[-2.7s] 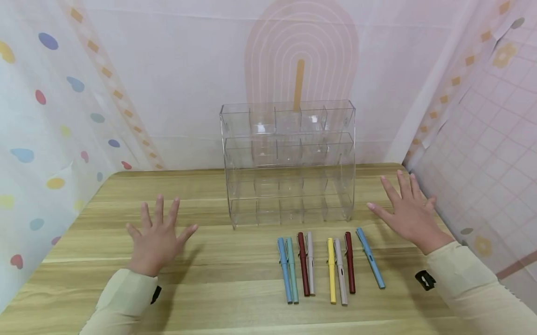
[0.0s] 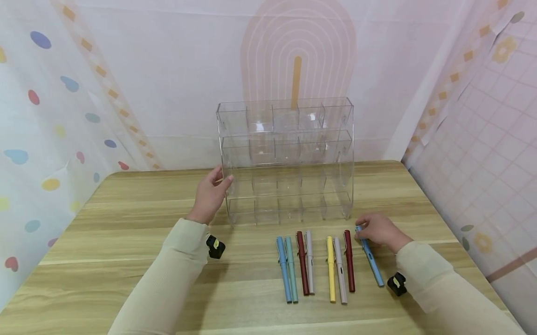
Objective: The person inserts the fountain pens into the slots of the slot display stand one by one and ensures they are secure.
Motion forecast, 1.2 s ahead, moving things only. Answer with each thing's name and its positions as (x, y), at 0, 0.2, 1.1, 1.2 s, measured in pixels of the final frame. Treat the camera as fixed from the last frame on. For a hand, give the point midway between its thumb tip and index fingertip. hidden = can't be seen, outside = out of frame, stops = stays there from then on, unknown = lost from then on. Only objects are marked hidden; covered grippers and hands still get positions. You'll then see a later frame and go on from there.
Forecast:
blue fountain pen: (370, 257) (371, 257) (371, 240) (371, 234)
right hand: (343, 230) (342, 231) (355, 211) (358, 204)

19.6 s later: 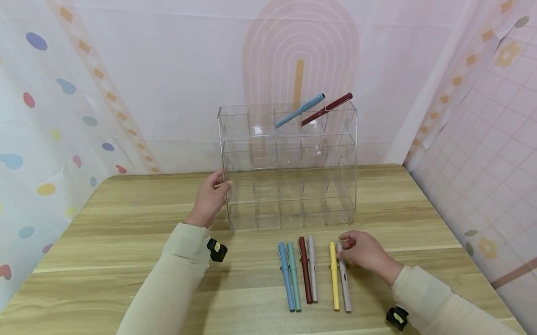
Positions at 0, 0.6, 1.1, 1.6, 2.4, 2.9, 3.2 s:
pale lilac fountain pen: (343, 276) (344, 276) (348, 277) (355, 278) (355, 253) (350, 232) (347, 223)
right hand: (325, 247) (324, 249) (324, 249) (326, 248) (333, 221) (336, 201) (335, 192)

